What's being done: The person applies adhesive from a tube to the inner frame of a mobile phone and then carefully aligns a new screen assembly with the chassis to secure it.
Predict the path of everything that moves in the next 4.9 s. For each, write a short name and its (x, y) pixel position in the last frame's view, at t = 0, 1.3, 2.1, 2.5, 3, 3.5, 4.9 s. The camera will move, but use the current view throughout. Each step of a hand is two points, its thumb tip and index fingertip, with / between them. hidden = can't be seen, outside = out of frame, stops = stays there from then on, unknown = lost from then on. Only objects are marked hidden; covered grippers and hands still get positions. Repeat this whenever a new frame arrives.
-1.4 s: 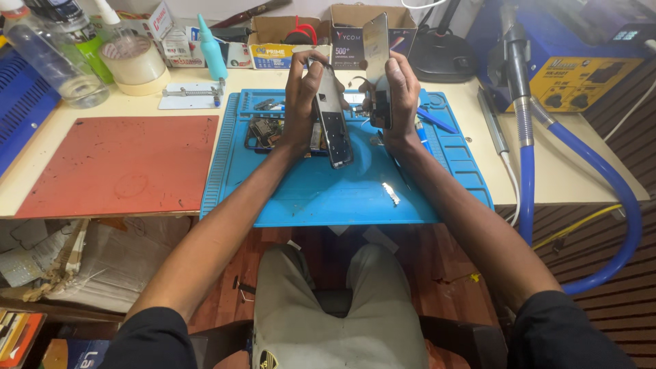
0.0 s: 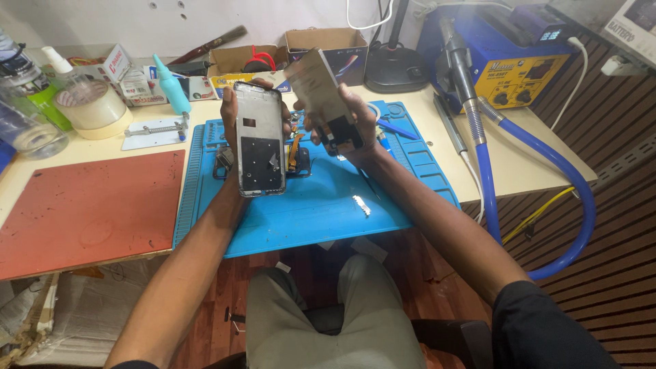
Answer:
phone chassis frame with silver and black interior: (259, 139) (287, 140) (306, 154) (308, 167) (295, 225) (300, 240) (276, 292)
phone screen assembly with orange flex cable: (324, 103) (317, 107) (345, 125) (352, 135) (348, 174) (345, 210) (336, 249)
left hand: (223, 89)/(268, 87) (266, 97)/(280, 81) (293, 138)/(288, 101) (293, 147)/(288, 108) (266, 212)/(275, 162) (273, 227)/(277, 177) (224, 269)/(295, 225)
right hand: (345, 88)/(306, 91) (324, 110)/(310, 71) (354, 129)/(339, 92) (363, 142)/(346, 103) (358, 190)/(342, 136) (352, 236)/(344, 166) (366, 241)/(320, 221)

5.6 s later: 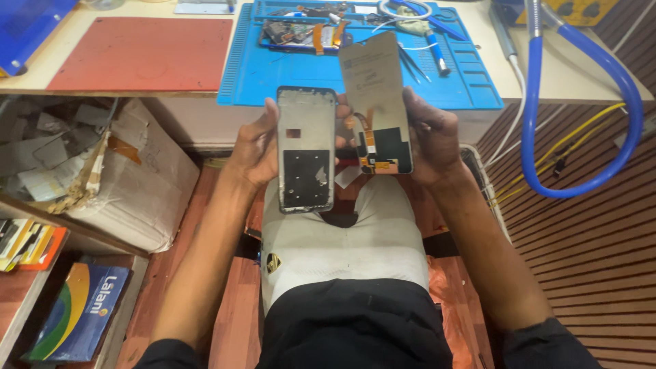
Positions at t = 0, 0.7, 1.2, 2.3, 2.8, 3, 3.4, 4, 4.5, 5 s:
phone chassis frame with silver and black interior: (306, 149) (315, 145) (315, 145) (316, 143) (318, 144) (318, 144) (317, 144) (313, 145) (290, 160) (273, 184)
phone screen assembly with orange flex cable: (376, 104) (375, 101) (375, 100) (373, 99) (375, 101) (374, 100) (371, 100) (370, 101) (360, 115) (350, 134)
left hand: (265, 99)/(331, 100) (276, 104)/(335, 97) (278, 100)/(334, 93) (281, 100)/(333, 89) (285, 107)/(336, 93) (284, 107)/(335, 93) (281, 105)/(334, 94) (275, 99)/(333, 94) (241, 116)/(316, 110) (218, 142)/(294, 129)
right hand: (414, 86)/(350, 88) (410, 95)/(373, 86) (404, 91)/(363, 75) (404, 89)/(368, 82) (404, 90)/(368, 81) (404, 92)/(366, 79) (401, 92)/(361, 81) (399, 91)/(357, 79) (392, 106)/(346, 89) (401, 133)/(336, 116)

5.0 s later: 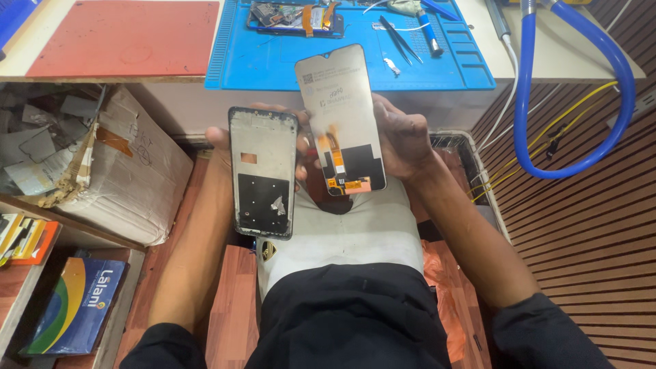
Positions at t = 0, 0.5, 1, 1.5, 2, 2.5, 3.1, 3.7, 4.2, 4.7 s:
phone chassis frame with silver and black interior: (263, 172) (287, 172) (294, 144) (317, 143) (316, 151) (308, 163) (319, 151) (314, 114) (322, 124) (341, 195)
phone screen assembly with orange flex cable: (340, 120) (347, 130) (353, 117) (344, 121) (349, 126) (360, 116) (366, 115) (372, 107) (373, 103) (358, 137)
left hand: (206, 130)/(284, 116) (250, 149)/(313, 120) (259, 130)/(296, 85) (299, 144)/(310, 92) (300, 133)/(322, 97) (321, 117)/(345, 153) (297, 93)/(333, 124) (304, 134)/(305, 82) (302, 136)/(314, 89) (354, 195)/(362, 166)
right hand: (391, 117)/(326, 102) (380, 129)/(336, 90) (367, 131)/(342, 79) (354, 144)/(338, 81) (356, 139)/(341, 88) (377, 122)/(347, 89) (380, 104)/(350, 102) (388, 98)/(355, 84) (382, 118)/(366, 70) (362, 137)/(345, 110)

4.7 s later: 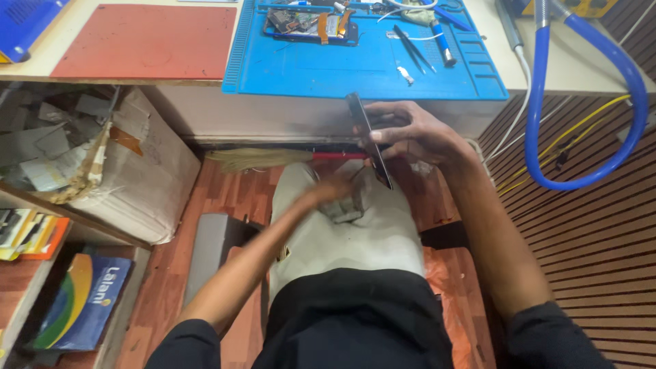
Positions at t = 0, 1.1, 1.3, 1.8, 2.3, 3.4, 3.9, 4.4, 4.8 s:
phone chassis frame with silver and black interior: (346, 199) (353, 197) (350, 170) (344, 112) (341, 99) (359, 123) (358, 129) (355, 126) (353, 120)
phone screen assembly with orange flex cable: (369, 140) (386, 115) (402, 99) (399, 92) (395, 95) (373, 117) (375, 119) (373, 121) (375, 116)
left hand: (360, 199)/(369, 170) (363, 184)/(374, 162) (360, 150)/(378, 132) (287, 65)/(330, 51) (298, 60)/(321, 35) (348, 80)/(346, 55) (349, 78)/(351, 59) (335, 68)/(347, 52) (350, 86)/(341, 54)
right hand: (373, 141)/(357, 114) (401, 125)/(377, 90) (417, 108)/(392, 70) (406, 100)/(395, 54) (396, 109)/(394, 54) (373, 132)/(370, 78) (374, 128)/(373, 76) (374, 127)/(373, 79) (377, 119)/(374, 79)

